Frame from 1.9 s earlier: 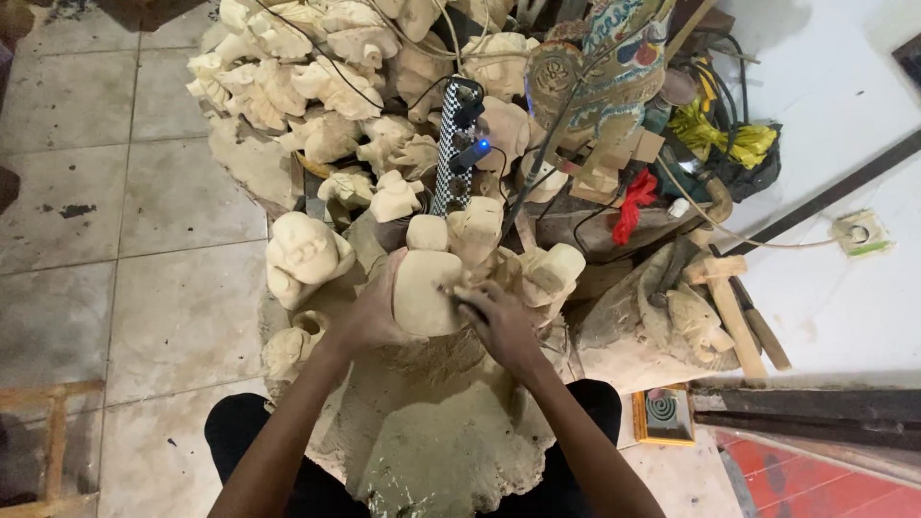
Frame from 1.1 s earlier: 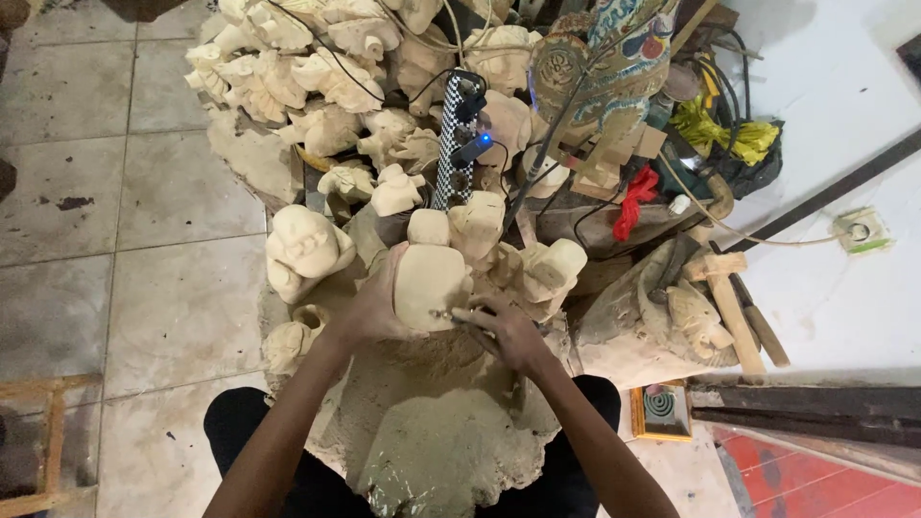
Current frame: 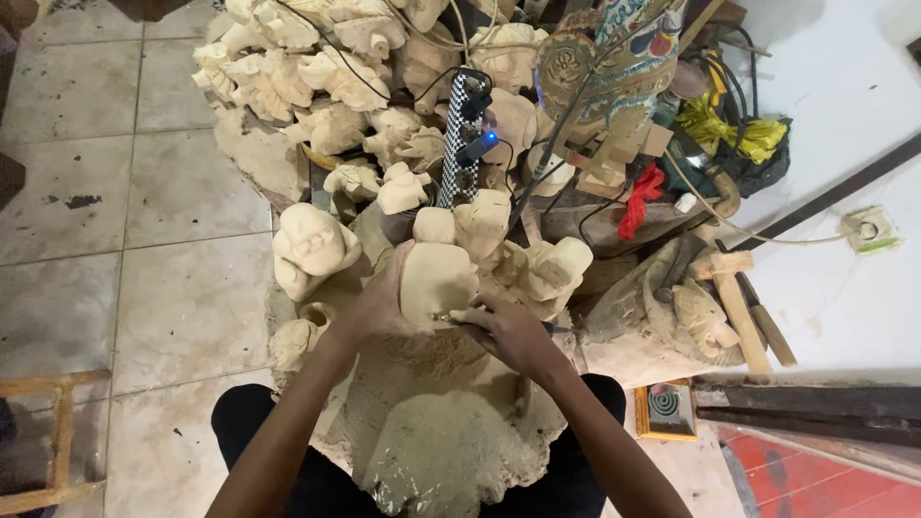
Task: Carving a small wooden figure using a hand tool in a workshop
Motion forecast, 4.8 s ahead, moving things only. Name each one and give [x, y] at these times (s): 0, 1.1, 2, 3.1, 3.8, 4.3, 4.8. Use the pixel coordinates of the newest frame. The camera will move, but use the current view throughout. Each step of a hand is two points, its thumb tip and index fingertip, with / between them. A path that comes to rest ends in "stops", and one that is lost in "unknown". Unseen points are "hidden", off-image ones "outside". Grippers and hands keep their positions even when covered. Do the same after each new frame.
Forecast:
small dark-handled carving tool: [462, 324] [461, 339] [466, 285] [482, 279] [484, 287] [494, 277] [488, 281]
left hand: [449, 344]/[424, 231] [437, 341]/[421, 228] [435, 341]/[417, 229] [430, 338]/[427, 234] [430, 345]/[414, 237] [435, 345]/[421, 235] [431, 337]/[413, 235]
right hand: [465, 327]/[460, 323] [455, 342]/[455, 340] [467, 293]/[462, 284] [475, 280]/[472, 270] [477, 289]/[476, 278] [483, 273]/[480, 262] [475, 282]/[476, 268]

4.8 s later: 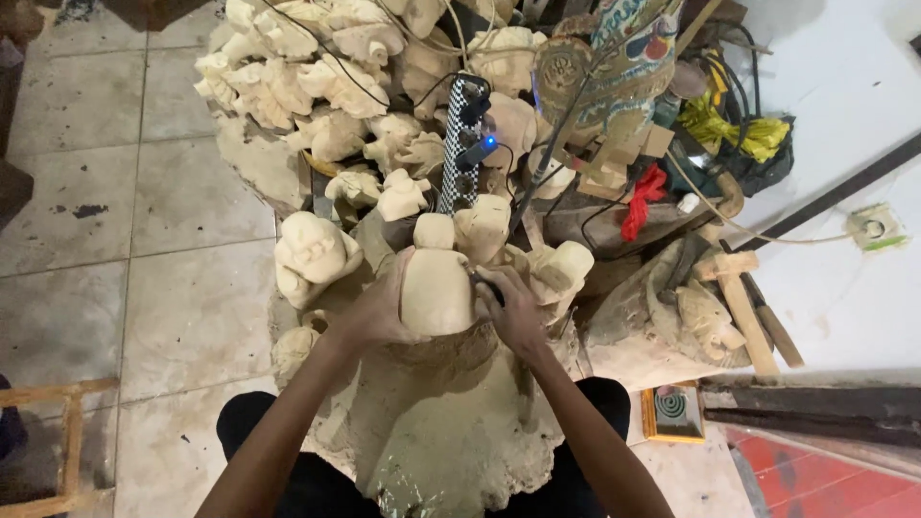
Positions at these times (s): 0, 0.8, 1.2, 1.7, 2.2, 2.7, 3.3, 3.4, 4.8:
right hand: [476, 287]/[477, 274] [476, 285]/[475, 272] [477, 284]/[473, 272] [484, 275]/[482, 265] [476, 287]/[477, 275] [472, 303]/[469, 291] [481, 288]/[482, 277] [480, 289]/[480, 278] [478, 276]/[480, 266]

